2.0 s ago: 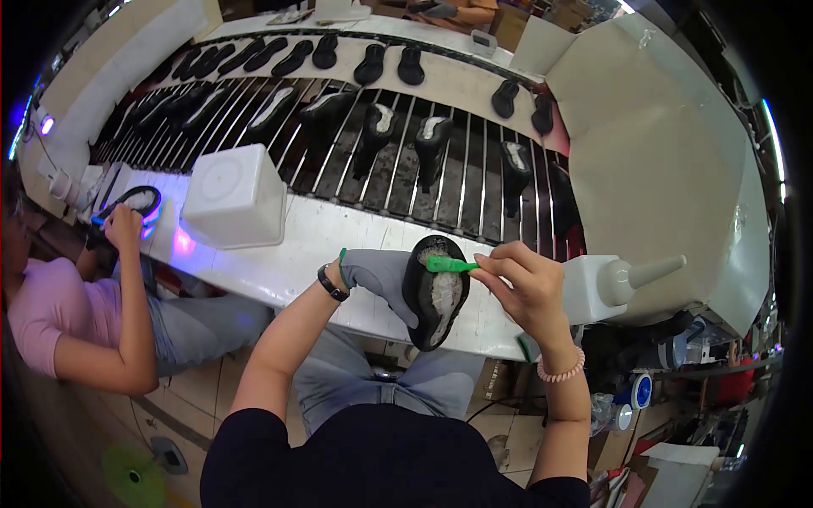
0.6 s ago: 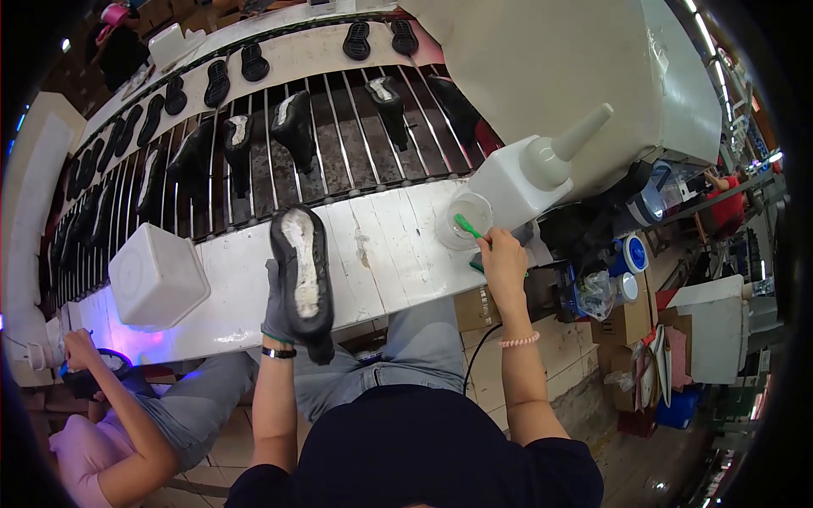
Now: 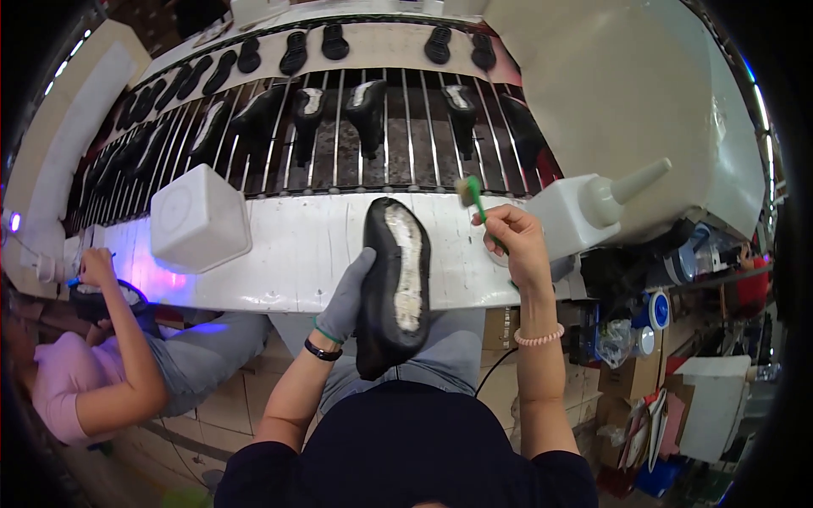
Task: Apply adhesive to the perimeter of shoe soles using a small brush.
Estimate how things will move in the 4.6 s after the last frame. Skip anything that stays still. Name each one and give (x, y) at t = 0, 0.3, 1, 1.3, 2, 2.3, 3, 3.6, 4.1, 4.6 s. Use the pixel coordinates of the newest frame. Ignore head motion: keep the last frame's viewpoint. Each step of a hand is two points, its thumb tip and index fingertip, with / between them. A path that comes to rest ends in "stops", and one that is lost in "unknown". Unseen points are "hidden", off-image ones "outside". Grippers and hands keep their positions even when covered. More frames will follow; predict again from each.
black ankle boot: (394, 286) (394, 284) (421, 287) (418, 291) (424, 318) (416, 321) (399, 305) (409, 299) (419, 327) (428, 343)
green toothbrush: (480, 207) (447, 287) (441, 174) (452, 225) (445, 199) (448, 264) (442, 292) (467, 332) (459, 321) (468, 316)
left hand: (366, 250)/(396, 254) (368, 248)/(392, 246) (423, 287)/(405, 238) (419, 286)/(409, 243) (422, 311)/(415, 265) (405, 315)/(408, 274) (377, 288)/(388, 261) (395, 255)/(410, 258) (434, 283)/(453, 285) (451, 348)/(467, 329)
right hand: (489, 221)/(481, 221) (457, 288)/(460, 277) (459, 189)/(464, 186) (469, 229)/(476, 222) (464, 216)/(473, 213) (471, 268)/(481, 260) (461, 307)/(469, 296) (480, 337)/(479, 320) (473, 321)/(476, 304) (483, 319)/(483, 301)

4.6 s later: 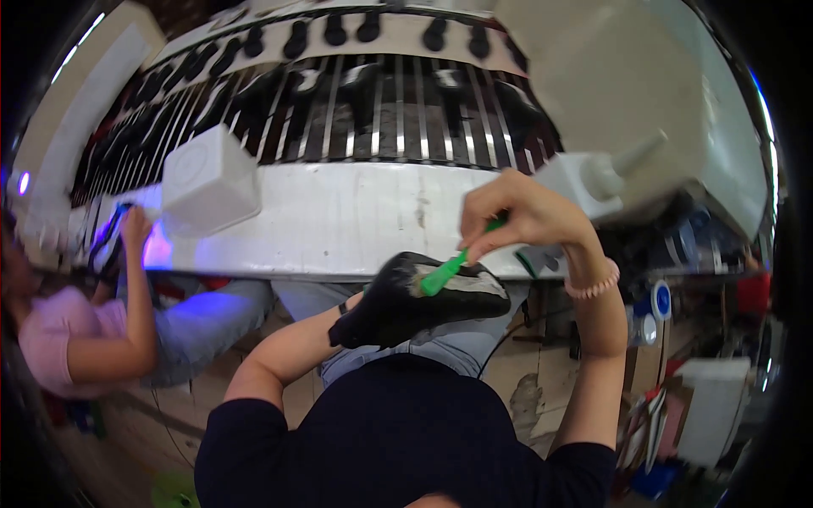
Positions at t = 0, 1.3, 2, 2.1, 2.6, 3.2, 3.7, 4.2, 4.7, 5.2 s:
black ankle boot: (417, 301) (356, 246) (419, 238) (424, 244) (437, 276) (417, 242) (346, 203) (367, 238) stops
green toothbrush: (455, 264) (456, 137) (461, 225) (467, 230) (480, 232) (466, 202) (495, 151) (426, 210) (409, 247) (416, 247)
left hand: (440, 307)/(457, 288) (396, 232)/(417, 220) (410, 186)/(438, 195) (425, 195)/(451, 201) (475, 272)/(487, 256) (458, 233)/(472, 215) (375, 211)/(356, 191) (370, 263)/(353, 242) (372, 264)/(357, 243) (375, 262)/(361, 239)
right hand: (471, 267)/(471, 249) (484, 151)/(485, 158) (478, 228)/(476, 216) (483, 231)/(479, 217) (491, 234)/(486, 221) (477, 203)/(474, 196) (496, 164)/(494, 165) (433, 220)/(431, 223) (417, 254)/(418, 257) (424, 261)/(424, 262)

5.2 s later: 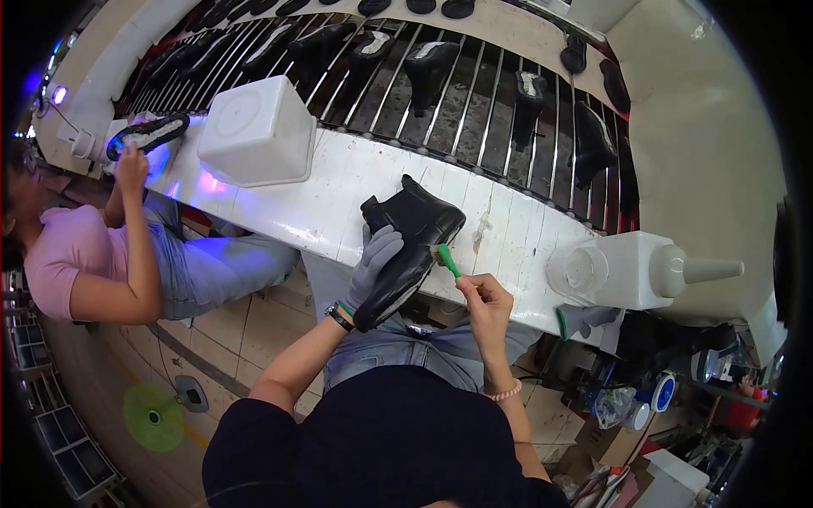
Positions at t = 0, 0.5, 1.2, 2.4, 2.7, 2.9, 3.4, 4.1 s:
black ankle boot: (409, 248) (406, 247) (432, 212) (472, 103) (482, 90) (482, 90) (477, 90) (470, 85)
green toothbrush: (453, 268) (450, 272) (528, 269) (535, 269) (532, 268) stops
left hand: (406, 268)/(398, 244) (406, 268)/(397, 243) (433, 218)/(425, 175) (469, 128)/(468, 106) (474, 136)/(433, 98) (478, 146)/(442, 106) (468, 122)/(443, 106) (465, 119)/(439, 107)
right hand: (456, 287)/(457, 287) (458, 288)/(459, 290) (519, 277)/(514, 277) (526, 276)/(530, 273) stops

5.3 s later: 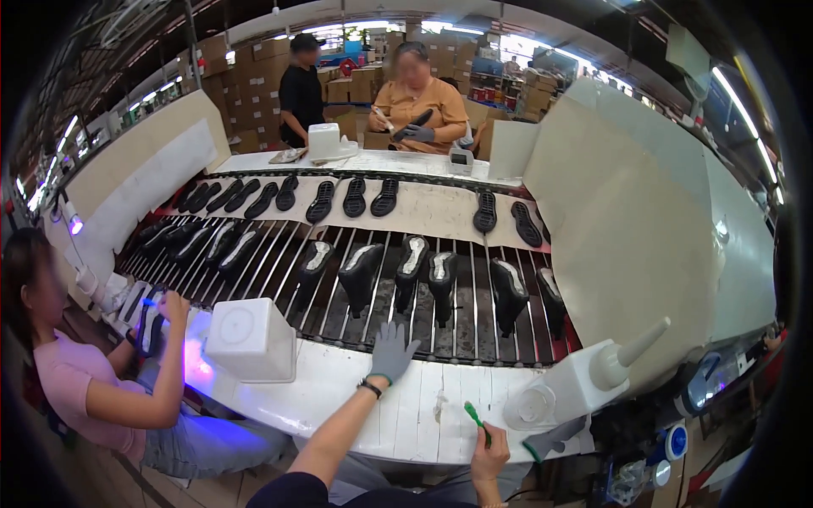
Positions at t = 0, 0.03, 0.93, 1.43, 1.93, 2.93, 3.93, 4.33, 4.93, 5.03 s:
green toothbrush: (479, 423) (480, 422) (504, 420) stops
left hand: (416, 343)/(399, 324) (412, 344)/(398, 327) (401, 360)/(400, 350) (405, 358)/(403, 349) (409, 362)/(407, 351) (416, 359)/(408, 345) (428, 357)/(403, 332) (415, 355)/(392, 329) stops
right hand: (483, 429)/(486, 426) (483, 428)/(486, 424) outside/(413, 504) outside outside outside (608, 457)/(465, 427) (709, 466)/(438, 379) outside/(619, 415) outside/(626, 449)

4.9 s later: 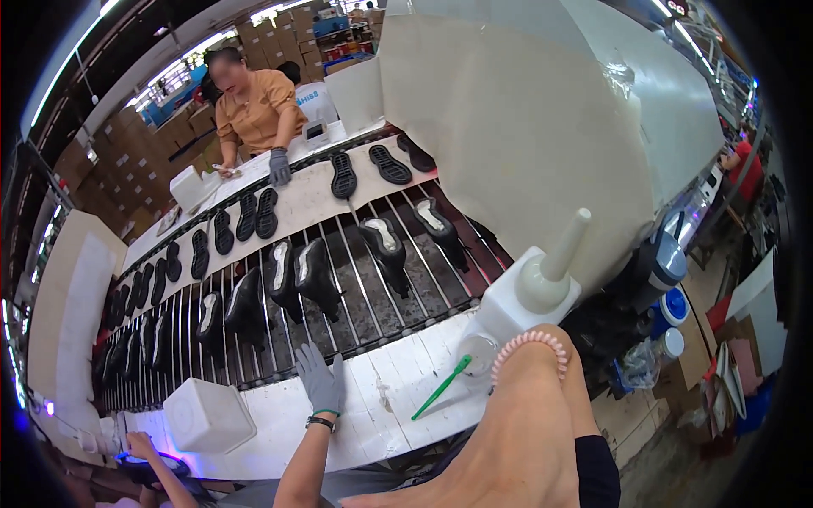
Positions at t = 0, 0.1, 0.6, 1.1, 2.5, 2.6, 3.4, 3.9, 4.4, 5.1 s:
left hand: (338, 358)/(308, 345) (337, 358)/(308, 345) (337, 358)/(310, 344) (338, 357)/(312, 343) (348, 346)/(328, 339) (349, 346)/(330, 338) (345, 346)/(332, 342) (346, 350)/(336, 344) stops
right hand: outside outside (656, 497)/outside unknown

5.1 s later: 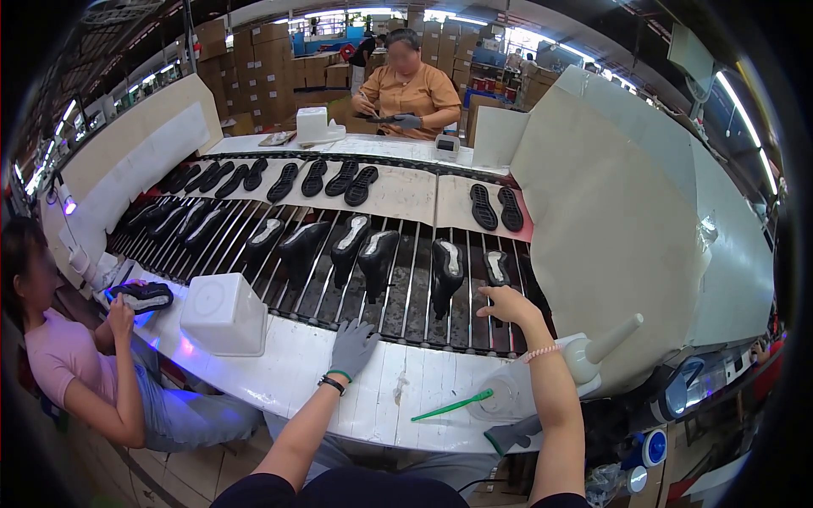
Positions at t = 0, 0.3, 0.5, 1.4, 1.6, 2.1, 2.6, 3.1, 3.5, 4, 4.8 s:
left hand: (376, 337)/(371, 329) (378, 341)/(368, 325) (408, 361)/(394, 330) outside outside (589, 468)/(649, 447) (602, 482)/(647, 476) (525, 484)/(565, 451) (527, 487)/(583, 417) outside/(524, 469) (333, 365)/(313, 340)
right hand: (480, 316)/(481, 291) (479, 316)/(481, 291) (479, 319)/(480, 296) (479, 319)/(477, 296) (480, 321)/(480, 299) (480, 322)/(480, 300) (490, 321)/(490, 297) (492, 322)/(492, 299) (481, 322)/(483, 302) stops

